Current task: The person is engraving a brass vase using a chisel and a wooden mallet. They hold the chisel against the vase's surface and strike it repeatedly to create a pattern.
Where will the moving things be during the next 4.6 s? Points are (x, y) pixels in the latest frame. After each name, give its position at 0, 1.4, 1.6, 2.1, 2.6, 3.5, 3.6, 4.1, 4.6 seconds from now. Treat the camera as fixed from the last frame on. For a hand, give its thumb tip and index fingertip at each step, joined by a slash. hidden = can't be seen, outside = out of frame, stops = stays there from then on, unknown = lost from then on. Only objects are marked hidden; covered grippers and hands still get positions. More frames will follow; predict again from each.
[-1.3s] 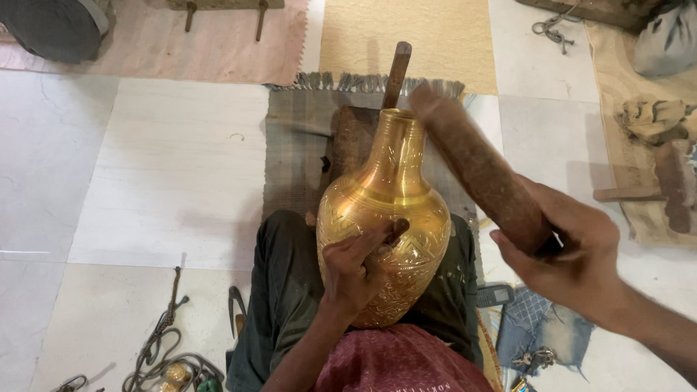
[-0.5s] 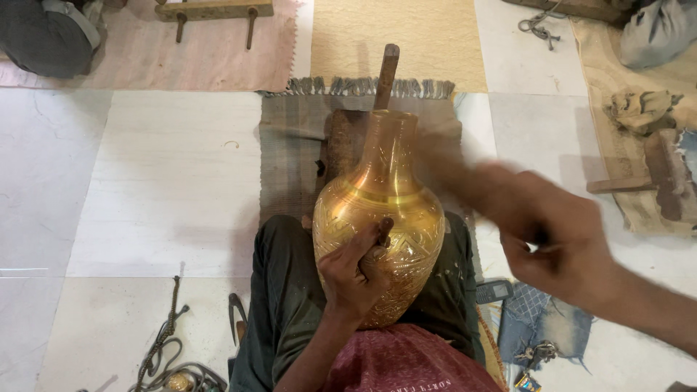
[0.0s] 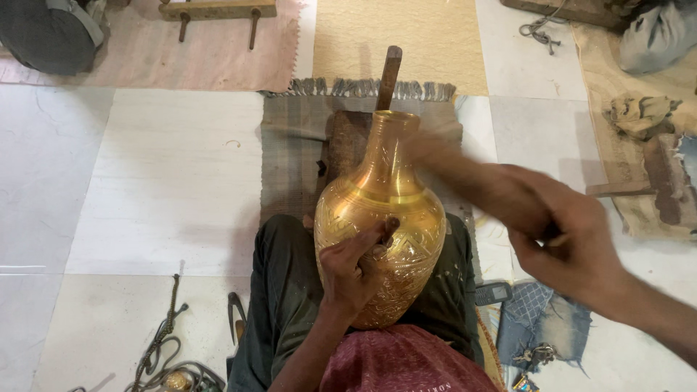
flat wooden mallet stick: (479, 187) (448, 234) (488, 230) (495, 241) (454, 148) (419, 183) (416, 195) (433, 160) (426, 179)
small metal chisel: (386, 233) (371, 255) (355, 235) (363, 227) (368, 220) (382, 227) (386, 226) (375, 224) (378, 228)
left hand: (368, 243)/(380, 223) (361, 258)/(378, 240) (350, 240)/(364, 231) (358, 227)/(364, 222) (358, 226)/(365, 218) (384, 258)/(378, 212) (371, 235)/(378, 212) (363, 228)/(375, 217) (357, 236)/(372, 218)
right hand: (517, 235)/(505, 176) (526, 256)/(507, 223) (537, 241)/(531, 207) (460, 295)/(469, 272) (458, 231)/(463, 217) (463, 235)/(472, 221) (470, 246)/(474, 224) (460, 229)/(462, 214) (457, 231)/(463, 210)

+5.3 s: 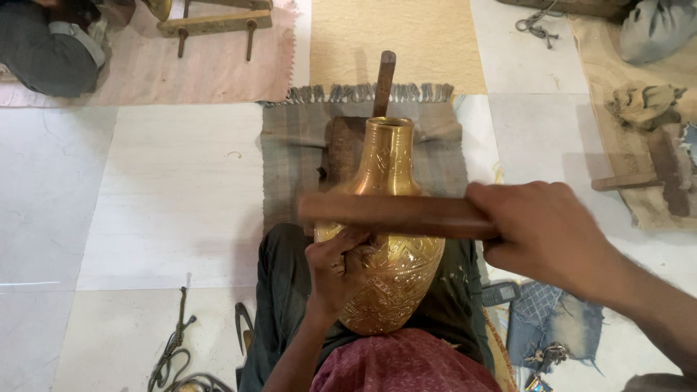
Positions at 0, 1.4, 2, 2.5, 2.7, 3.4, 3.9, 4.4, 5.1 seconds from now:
flat wooden mallet stick: (401, 216) (379, 213) (406, 171) (386, 180) (363, 223) (388, 223) (512, 275) (438, 188) (398, 210)
small metal chisel: (372, 241) (372, 245) (374, 239) (371, 243) (367, 251) (350, 246) (363, 219) (379, 232) (380, 244)
left hand: (359, 237)/(372, 226) (354, 244)/(370, 228) (358, 243)/(367, 228) (358, 244)/(368, 235) (356, 246)/(371, 241) (342, 236)/(346, 230) (359, 232)/(366, 212) (359, 237)/(380, 220) (361, 254)/(381, 225)
right hand: (484, 238)/(485, 217) (461, 251)/(453, 224) (450, 233)/(457, 209) (450, 240)/(449, 214) (453, 255)/(449, 222) (468, 252)/(461, 220) (485, 300)/(489, 290) (457, 267)/(461, 230) (512, 265)/(496, 236)

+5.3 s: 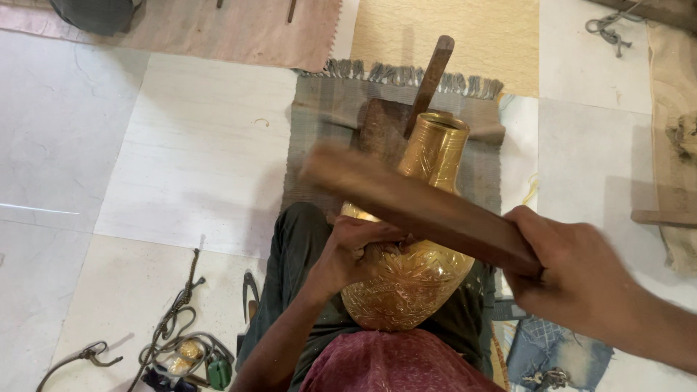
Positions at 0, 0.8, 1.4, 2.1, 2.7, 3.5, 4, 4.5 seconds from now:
flat wooden mallet stick: (423, 211) (427, 180) (406, 149) (411, 187) (413, 182) (424, 157) (421, 148) (446, 126)
small metal chisel: (401, 242) (383, 209) (391, 215) (391, 219) (398, 222) (394, 222) (400, 229) (395, 224)
left hand: (381, 252)/(406, 226) (377, 230)/(389, 209) (370, 240)/(390, 203) (372, 234)/(395, 209) (372, 256)/(395, 212) (385, 237)/(395, 214) (368, 256)/(393, 221) (380, 239)/(393, 218)
right hand: (516, 288)/(508, 242) (485, 255)/(469, 217) (475, 228)/(465, 201) (508, 254)/(494, 224) (503, 248)/(487, 213) (500, 232)/(487, 209) (464, 229)/(465, 203) (484, 235)/(501, 214)

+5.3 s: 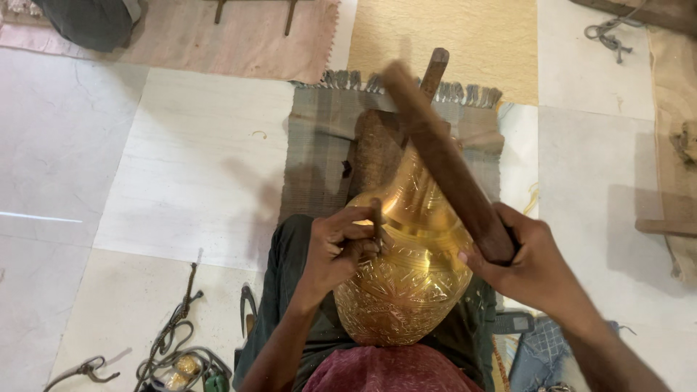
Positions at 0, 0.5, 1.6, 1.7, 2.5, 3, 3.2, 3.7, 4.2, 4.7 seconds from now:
flat wooden mallet stick: (449, 166) (484, 173) (476, 164) (470, 170) (362, 214) (355, 202) (351, 199) (373, 217) (374, 184) (437, 164)
small metal chisel: (378, 222) (393, 236) (369, 227) (375, 234) (380, 252) (379, 244) (381, 245) (386, 253) (378, 243) (396, 247)
left hand: (366, 237)/(384, 237) (371, 245)/(394, 233) (384, 246)/(381, 224) (390, 254)/(386, 233) (380, 254)/(377, 242) (375, 254)/(380, 243) (376, 256)/(381, 241) (378, 259)/(388, 249) (372, 261)/(380, 233) (384, 250)/(392, 246)
right hand: (464, 257)/(477, 234) (478, 271)/(487, 244) (479, 271)/(485, 251) (473, 273)/(482, 254) (497, 246)/(479, 233) (487, 224)/(473, 210) (490, 232)/(476, 211) (503, 248)/(484, 220) (497, 237)/(481, 218) (472, 252)/(491, 237)

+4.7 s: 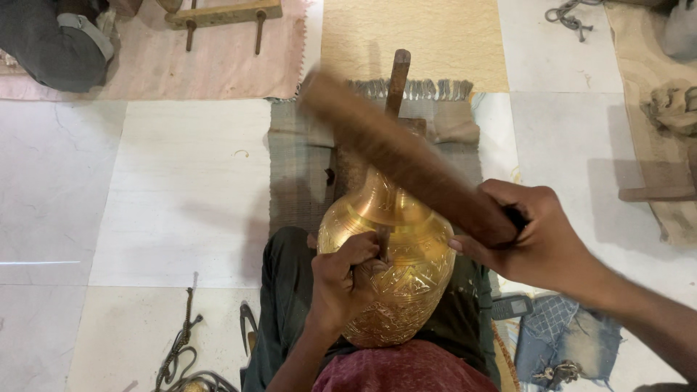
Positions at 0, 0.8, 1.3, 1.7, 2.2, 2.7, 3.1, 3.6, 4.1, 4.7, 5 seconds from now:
flat wooden mallet stick: (411, 161) (395, 223) (408, 227) (410, 231) (443, 180) (419, 203) (477, 198) (457, 235) (468, 249) (491, 253) (510, 243)
small metal chisel: (383, 246) (383, 254) (382, 256) (384, 257) (388, 240) (401, 245) (404, 244) (402, 250) (403, 255) (410, 246) (410, 246)
left hand: (372, 251)/(379, 246) (364, 257)/(382, 242) (360, 264)/(380, 244) (367, 253)/(381, 243) (373, 246)/(382, 243) (385, 262)/(387, 236) (368, 248)/(396, 235) (365, 250)/(403, 235) (369, 249)/(406, 243) (384, 243)/(405, 247) (379, 246)/(399, 245)
right hand: (455, 242)/(472, 225) (516, 261)/(497, 235) (511, 274)/(494, 241) (517, 274)/(502, 251) (491, 251)/(506, 237) (492, 259)/(480, 236) (494, 273)/(503, 263) (517, 285)/(515, 259) (532, 302)/(525, 270) (541, 308)/(545, 281) (539, 296)/(548, 273)

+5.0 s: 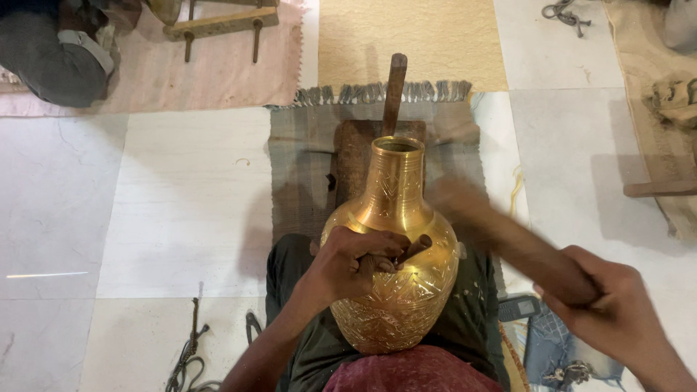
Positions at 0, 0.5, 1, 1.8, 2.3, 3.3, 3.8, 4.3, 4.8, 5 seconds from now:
engraved brass vase: (391, 248) (386, 249) (372, 249) (369, 250) stops
flat wooden mallet stick: (514, 244) (482, 256) (463, 276) (486, 200) (441, 200) (511, 188) (480, 217) (501, 192) (482, 217) (441, 254)
small metal chisel: (413, 250) (357, 244) (394, 240) (392, 264) (396, 268) (409, 272) (392, 269) (403, 266) (413, 270) (403, 273)
left hand: (382, 251)/(402, 250) (374, 270)/(370, 242) (388, 261)/(394, 232) (371, 286)/(388, 251) (364, 289)/(389, 258) (375, 296)/(400, 263) (367, 280)/(389, 257) (376, 282)/(398, 260) (380, 294)/(404, 260) (378, 290)/(402, 265)
right hand: (546, 297)/(553, 273) (453, 313)/(468, 297) (457, 331)/(473, 299) (557, 293)/(577, 210) (527, 299)/(504, 250) (540, 275)/(578, 220) (527, 305)/(530, 252) (552, 278)/(584, 219) (533, 290)/(545, 238) (520, 308)/(506, 259)

